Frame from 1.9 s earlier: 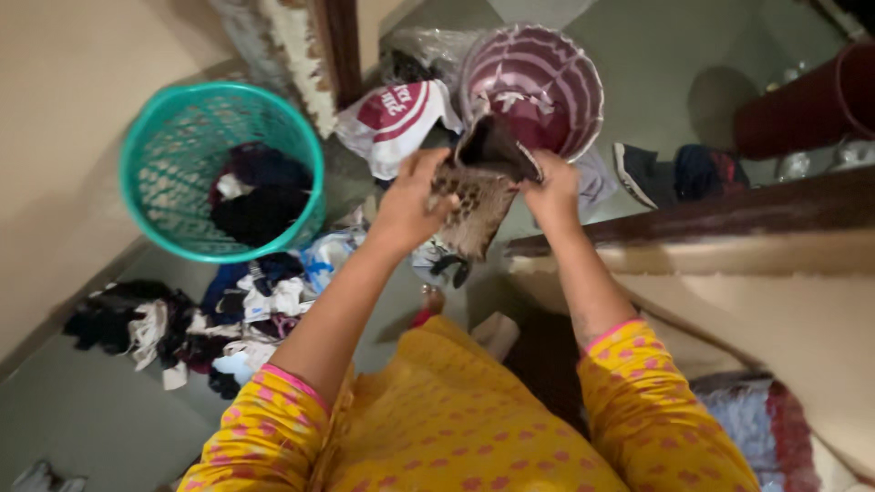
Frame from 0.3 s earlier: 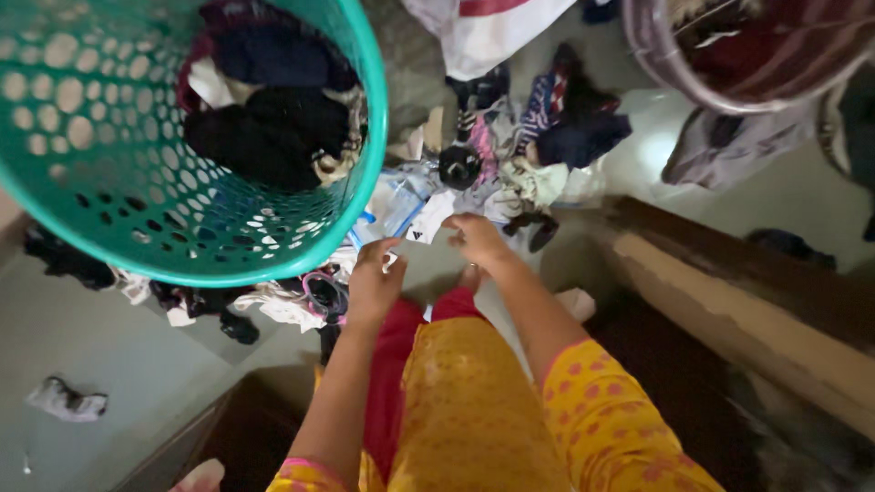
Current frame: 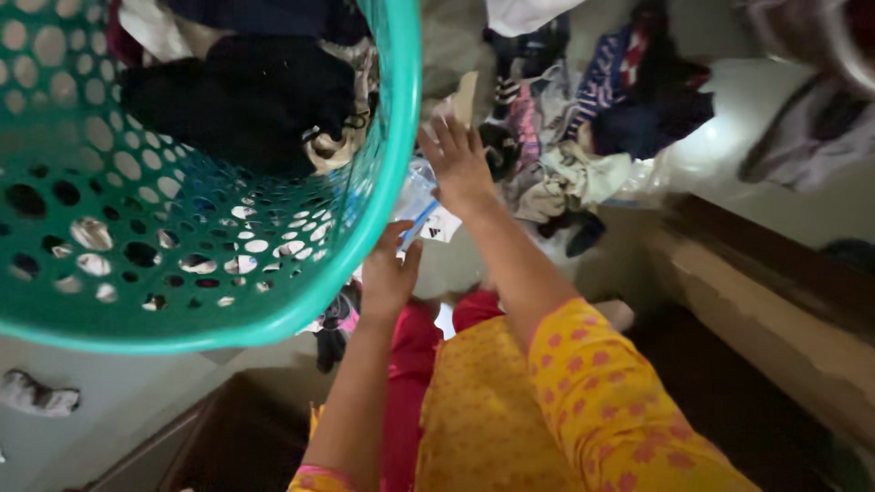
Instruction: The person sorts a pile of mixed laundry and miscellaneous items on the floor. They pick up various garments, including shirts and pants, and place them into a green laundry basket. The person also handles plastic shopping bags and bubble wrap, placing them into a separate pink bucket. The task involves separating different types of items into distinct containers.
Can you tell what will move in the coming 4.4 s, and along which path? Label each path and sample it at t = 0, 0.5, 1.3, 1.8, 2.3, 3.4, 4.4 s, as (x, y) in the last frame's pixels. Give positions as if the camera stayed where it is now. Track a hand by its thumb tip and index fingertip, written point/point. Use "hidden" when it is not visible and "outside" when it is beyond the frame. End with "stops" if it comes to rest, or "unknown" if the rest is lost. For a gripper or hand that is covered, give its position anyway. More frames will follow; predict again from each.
clear zip bag with blue trim: (414, 205) (426, 208) (441, 273) (449, 353) (495, 338) hidden hidden
beige cardboard scrap: (458, 107) (433, 129) (462, 182) (719, 304) (717, 233) hidden hidden
white shopping bag with red print: (530, 11) (530, 11) outside (647, 11) (589, 74) hidden hidden
left hand: (419, 245)/(409, 226) (418, 226)/(408, 181) (419, 242)/(434, 212) (577, 324)/(596, 301) (557, 275)/(588, 243) unknown
right hand: (439, 193)/(426, 134) (430, 195)/(420, 184) outside (777, 142)/(795, 109) (646, 151)/(659, 127) unknown

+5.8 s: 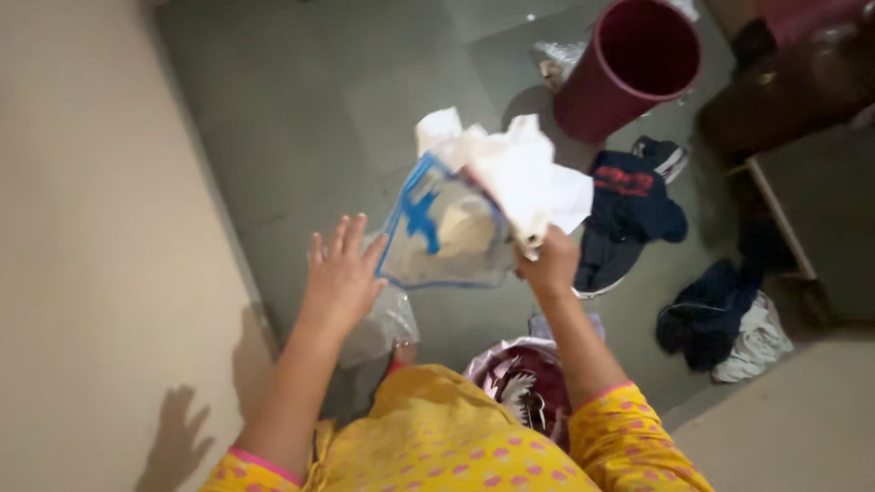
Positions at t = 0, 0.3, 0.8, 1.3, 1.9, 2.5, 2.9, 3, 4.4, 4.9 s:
clear zip bag with blue trim: (440, 230) (421, 214) (518, 29) outside (589, 74) hidden hidden hidden hidden hidden
beige cardboard scrap: (526, 239) (485, 201) (578, 32) outside hidden hidden hidden hidden hidden hidden
white shopping bag with red print: (526, 175) (463, 123) outside outside (659, 78) (649, 52) (657, 70) stops
long crumpled bubble wrap: (558, 59) (558, 59) (558, 59) (558, 59) (558, 59) (558, 59) (558, 59) (558, 59) (699, 69) (620, 75)
left hand: (382, 283)/(381, 230) (424, 188)/(427, 85) (504, 18)/outside outside outside outside outside outside outside outside
right hand: (522, 244)/(530, 230) (490, 196)/(490, 166) (578, 28)/(592, 11) outside (610, 84)/(608, 80) (644, 61)/(664, 63) (638, 33)/(640, 31) (627, 18)/(630, 12) (659, 62)/(678, 64) (617, 81)/(627, 86)

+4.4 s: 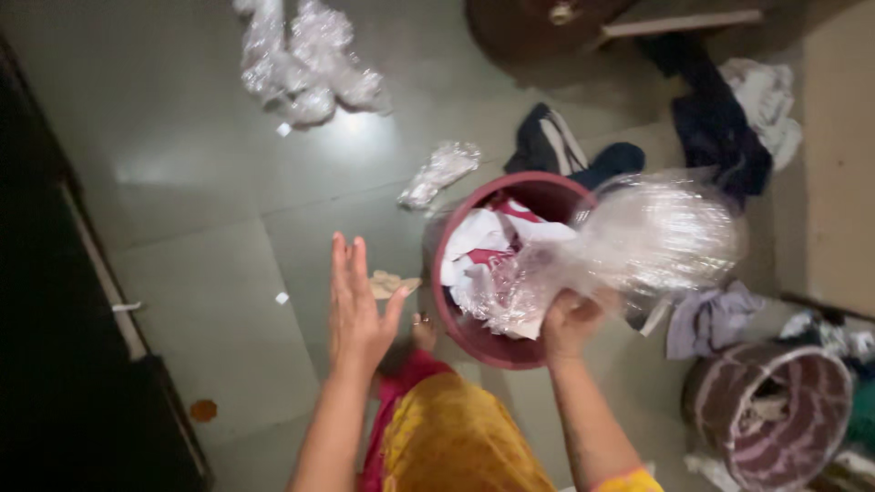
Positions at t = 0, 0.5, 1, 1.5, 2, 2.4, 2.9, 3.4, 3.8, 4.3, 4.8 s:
long crumpled bubble wrap: (615, 246) (503, 285) (532, 316) (532, 316) (532, 316) (532, 316) (532, 316) (532, 316) (532, 316) hidden hidden
narrow crumpled bubble wrap: (265, 57) (265, 57) (265, 57) (265, 57) (265, 57) (295, 45) (357, 21) (386, 29) (411, 53) stops
large bubble wrap wad: (328, 61) (328, 61) (328, 61) (328, 61) (318, 63) (332, 74) (398, 71) (554, 220) (561, 236) (585, 258) (536, 247)
left hand: (402, 286)/(354, 237) (378, 294)/(369, 230) (243, 206)/(244, 163) (265, 107)/(247, 68) (285, 86)/(234, 54) (310, 73)/(301, 70) (340, 82)/(356, 91) (385, 70)/(386, 37) (410, 97)/(419, 71) (498, 251)/(543, 213) (378, 97)/(381, 65)
right hand: (561, 286)/(591, 274) (507, 287)/(509, 262) (420, 207)/(420, 188) (379, 149)/(389, 129) (325, 103)/(358, 55) (321, 98)/(345, 86) (375, 99)/(397, 80) (502, 223)/(540, 230) (521, 244)/(583, 269) (558, 268)/(604, 276) (485, 153)/(533, 145)

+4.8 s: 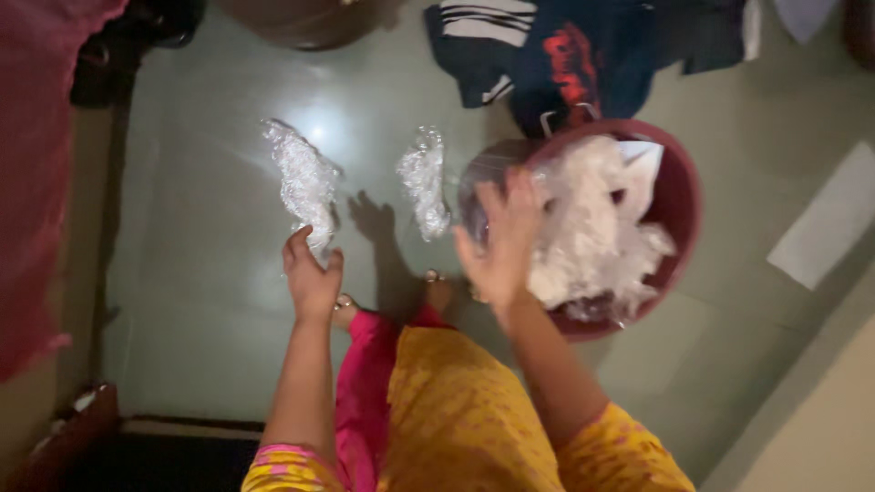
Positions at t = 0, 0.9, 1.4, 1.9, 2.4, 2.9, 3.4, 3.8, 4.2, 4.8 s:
small crumpled bubble wrap: (425, 182) (425, 146) (637, 240) hidden hidden hidden hidden hidden hidden hidden
narrow crumpled bubble wrap: (304, 184) (305, 152) (419, 246) (743, 350) (586, 220) (540, 192) (548, 195) hidden hidden hidden
left hand: (337, 251)/(309, 227) (329, 250)/(302, 231) (400, 307)/(372, 277) (644, 383)/(661, 328) (551, 254)/(569, 223) (495, 245)/(503, 220) (509, 263)/(516, 249) (640, 308)/(712, 284) (723, 356)/(767, 331) outside
right hand: (457, 231)/(487, 187) (390, 215)/(399, 190) (574, 279)/(614, 270) (587, 321)/(601, 299) (604, 340)/(611, 327) (578, 327)/(585, 314) (582, 343)/(585, 334) (693, 411)/(708, 404) (762, 480)/(766, 470) outside

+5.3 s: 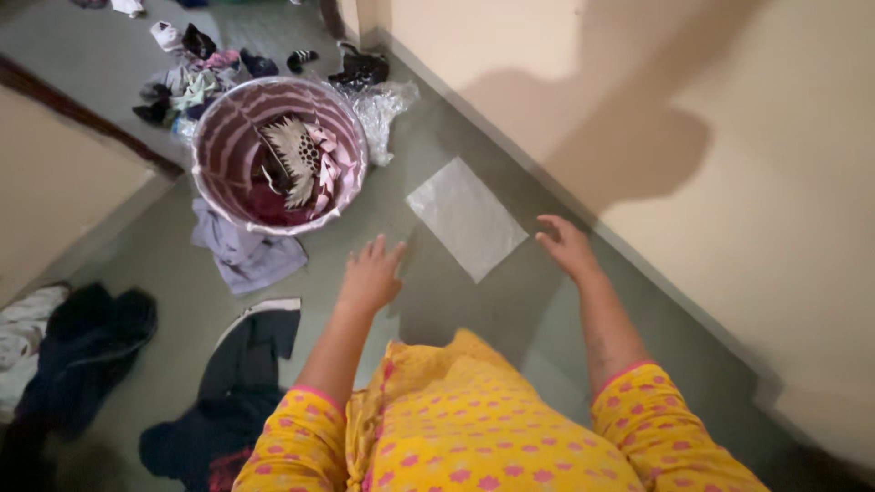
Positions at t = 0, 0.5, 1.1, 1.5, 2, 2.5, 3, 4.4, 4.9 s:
crinkled clear plastic wrap: (383, 116) (383, 116) (383, 116) (384, 110) (369, 90) (389, 88) (388, 70) (413, 207) (421, 219)
black and clear plastic bag: (360, 67) (360, 67) (360, 67) (360, 67) (360, 67) (364, 87) (393, 86) (358, 231) (373, 239)
flat bubble wrap sheet: (466, 219) (466, 219) hidden hidden hidden hidden hidden (475, 217) (441, 154)
left hand: (400, 285)/(403, 242) (382, 136)/(370, 86) (351, 91)/(329, 70) (358, 98)/(344, 92) (379, 95)/(363, 88) (381, 101)/(384, 99) (381, 79)/(375, 52) (369, 235)/(362, 238) (381, 247)/(382, 235)
right hand: (537, 241)/(539, 223) (463, 113)/(461, 89) (388, 102)/(373, 86) (382, 129)/(357, 121) (388, 89)/(384, 93) (368, 71)/(353, 49) (414, 64)/(412, 61) (441, 248)/(439, 245) (441, 163)/(442, 158)

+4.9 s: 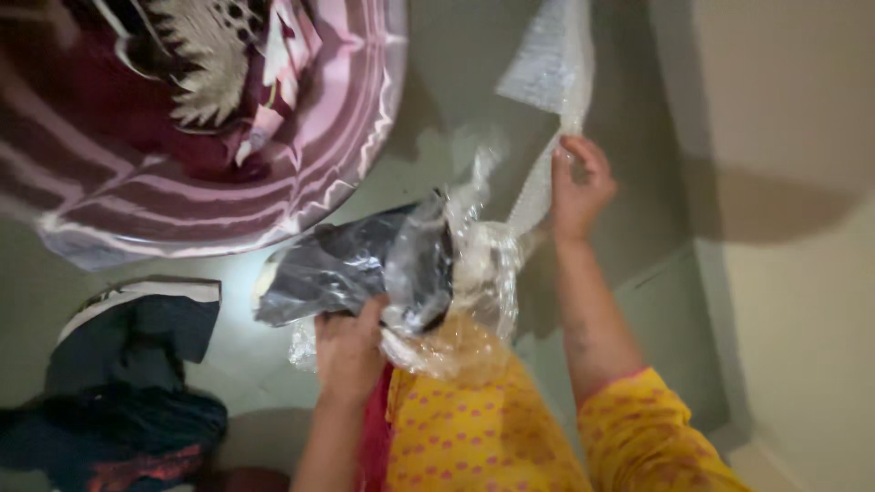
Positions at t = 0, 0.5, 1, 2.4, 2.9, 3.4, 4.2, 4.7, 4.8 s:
crinkled clear plastic wrap: (472, 294) outside outside outside outside outside hidden hidden hidden
black and clear plastic bag: (362, 267) outside outside outside outside outside hidden hidden hidden
flat bubble wrap sheet: (554, 96) outside hidden outside outside outside stops
left hand: (376, 330)/(383, 304) outside unknown
right hand: (556, 159)/(564, 149) outside outside outside outside outside outside outside outside

